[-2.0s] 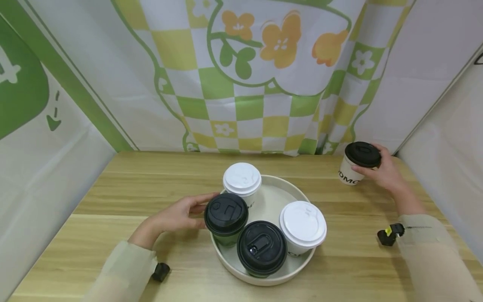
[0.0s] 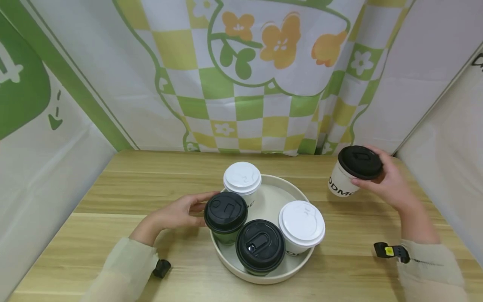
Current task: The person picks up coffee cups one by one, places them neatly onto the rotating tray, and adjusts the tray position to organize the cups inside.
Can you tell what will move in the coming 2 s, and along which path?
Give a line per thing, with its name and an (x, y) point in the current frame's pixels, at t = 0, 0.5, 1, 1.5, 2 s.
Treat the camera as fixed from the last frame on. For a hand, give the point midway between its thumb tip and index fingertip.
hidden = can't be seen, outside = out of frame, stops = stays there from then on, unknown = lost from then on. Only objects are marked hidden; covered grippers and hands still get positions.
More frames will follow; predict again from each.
white coffee cup with black lid: (353, 172) (348, 176) (345, 179) stops
left hand: (210, 205) (210, 204) (211, 202) (206, 208) (203, 217)
right hand: (348, 163) (343, 168) (340, 171) stops

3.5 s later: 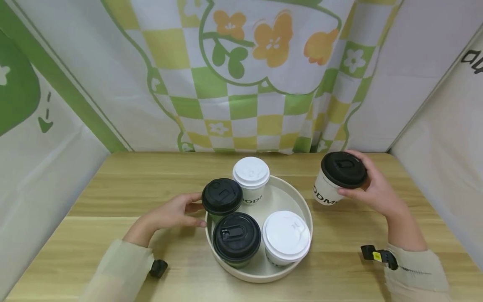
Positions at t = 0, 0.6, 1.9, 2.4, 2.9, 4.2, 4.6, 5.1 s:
white coffee cup with white lid: (251, 180) (255, 180) (257, 179) (261, 179) (265, 180) (270, 180) stops
green coffee cup with black lid: (223, 203) (224, 200) (225, 198) (227, 194) (230, 190) (234, 187) stops
green coffee cup with black lid: (237, 241) (233, 238) (232, 236) (227, 232) (225, 228) (223, 222) stops
white coffee cup with white lid: (285, 239) (282, 242) (281, 242) (275, 244) (270, 244) (264, 245) stops
left hand: (207, 208) (208, 204) (201, 217) (202, 212) (203, 208) (203, 204) (200, 216) (200, 214)
right hand: (332, 171) (331, 173) (329, 174) (329, 174) (330, 174) (329, 175) (328, 176) (324, 176)

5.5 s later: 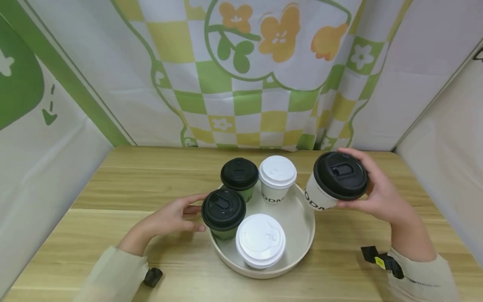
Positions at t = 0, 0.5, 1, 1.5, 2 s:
white coffee cup with black lid: (334, 181) (325, 189) (310, 199) (302, 209) (298, 217)
white coffee cup with white lid: (261, 242) (257, 241) (254, 240) stops
right hand: (330, 177) (321, 184) (306, 192) (298, 201) (293, 210)

